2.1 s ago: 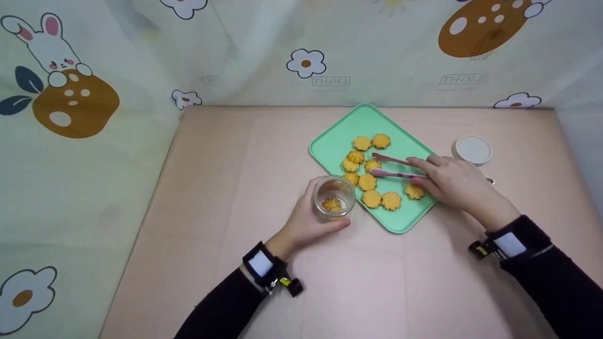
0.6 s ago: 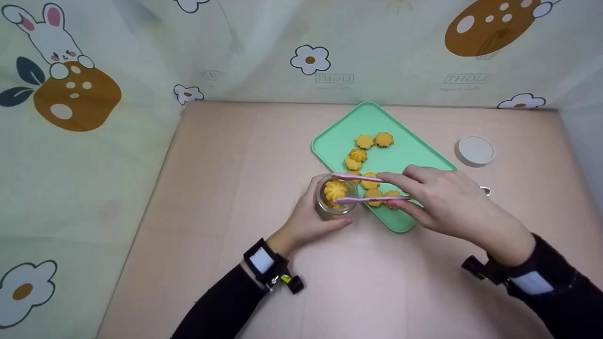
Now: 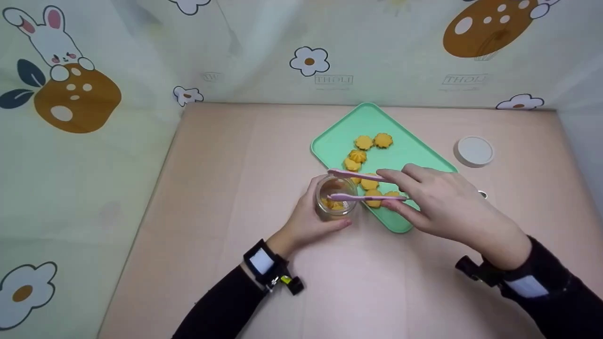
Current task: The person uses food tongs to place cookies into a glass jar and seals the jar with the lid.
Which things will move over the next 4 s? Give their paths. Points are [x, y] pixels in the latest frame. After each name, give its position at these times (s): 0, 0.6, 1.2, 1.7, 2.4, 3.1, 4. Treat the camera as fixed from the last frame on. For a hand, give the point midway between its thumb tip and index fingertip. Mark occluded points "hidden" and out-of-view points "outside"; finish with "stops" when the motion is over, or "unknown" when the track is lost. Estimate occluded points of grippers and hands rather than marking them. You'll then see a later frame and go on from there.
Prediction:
pink food tongs: [383, 188] [422, 153] [413, 146] [418, 149] [413, 156] [417, 147] [389, 188]
yellow flower-shaped cookie: [383, 140] [383, 140] [383, 140] [383, 140] [379, 142] [378, 130] [336, 187]
right hand: [378, 193] [416, 156] [405, 146] [409, 150] [406, 160] [411, 151] [386, 196]

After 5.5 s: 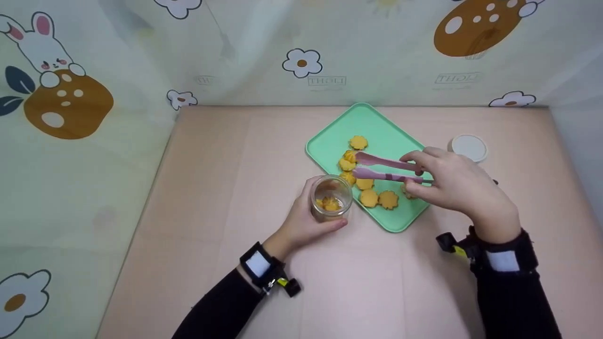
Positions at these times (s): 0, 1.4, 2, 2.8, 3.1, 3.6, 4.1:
pink food tongs: [407, 173] [402, 188] [416, 163] [392, 182] [386, 187] [379, 194] [377, 197]
yellow flower-shaped cookie: [365, 183] [361, 188] [369, 158] [337, 179] [330, 185] [327, 195] [326, 197]
right hand: [400, 176] [398, 192] [413, 170] [391, 187] [383, 194] [378, 201] [375, 202]

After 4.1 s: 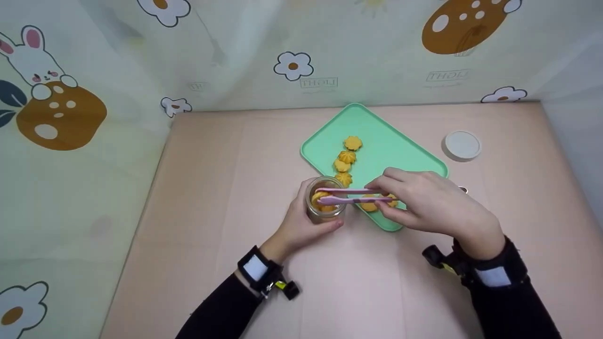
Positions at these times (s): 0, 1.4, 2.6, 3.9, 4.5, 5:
pink food tongs: [371, 196] [400, 181] [413, 202] [410, 190] [414, 174] [406, 173]
yellow flower-shaped cookie: [369, 203] [369, 203] [372, 202] [368, 193] [363, 172] [348, 168]
right hand: [369, 202] [395, 187] [408, 205] [406, 195] [409, 180] [404, 180]

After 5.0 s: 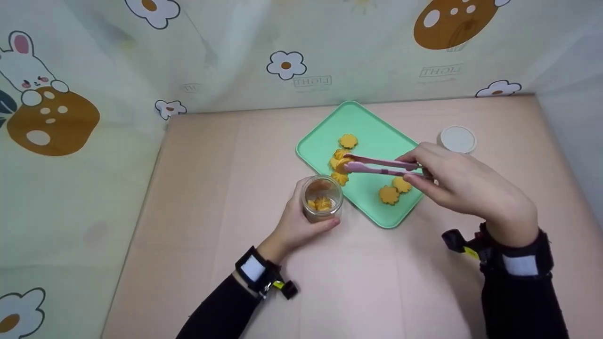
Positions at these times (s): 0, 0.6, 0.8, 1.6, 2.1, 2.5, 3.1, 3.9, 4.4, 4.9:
pink food tongs: [400, 169] [379, 183] [375, 187] [369, 193] [369, 193] [379, 185] [387, 156] [380, 149] [377, 155] [379, 155]
yellow flower-shaped cookie: [343, 166] [323, 184] [320, 187] [317, 196] [325, 198] stops
right hand: [398, 177] [376, 190] [372, 193] [369, 201] [369, 199] [376, 191] [382, 159] [377, 152] [373, 156] [375, 158]

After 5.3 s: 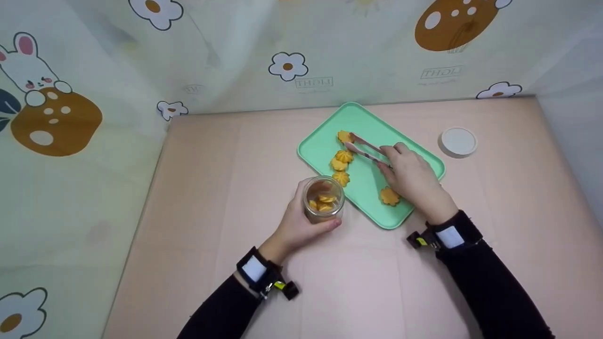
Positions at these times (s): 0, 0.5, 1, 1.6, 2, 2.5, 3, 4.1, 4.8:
pink food tongs: [381, 156] [378, 155] [375, 154] [376, 154] [386, 146] [401, 146] [382, 181] [368, 191] [369, 190]
yellow flower-shaped cookie: [345, 137] [343, 138] [343, 138] [345, 139] [350, 128] [352, 124] [328, 179] [321, 193] [322, 199]
right hand: [377, 160] [375, 156] [372, 156] [373, 157] [381, 148] [396, 150] [382, 187] [368, 197] [366, 194]

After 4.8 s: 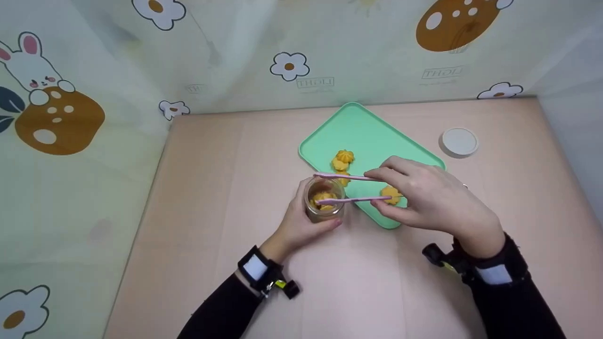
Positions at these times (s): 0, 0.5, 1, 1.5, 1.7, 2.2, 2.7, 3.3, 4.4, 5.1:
pink food tongs: [369, 189] [387, 160] [422, 177] [435, 193] [433, 193] [437, 200] [437, 206] [428, 211] [385, 191] [371, 194]
yellow flower-shaped cookie: [391, 195] [391, 195] [391, 195] [391, 195] [391, 195] [390, 197] [391, 200] [384, 202] [335, 181] [322, 192]
right hand: [367, 194] [384, 163] [417, 182] [433, 198] [431, 198] [435, 204] [434, 212] [429, 217] [385, 194] [371, 199]

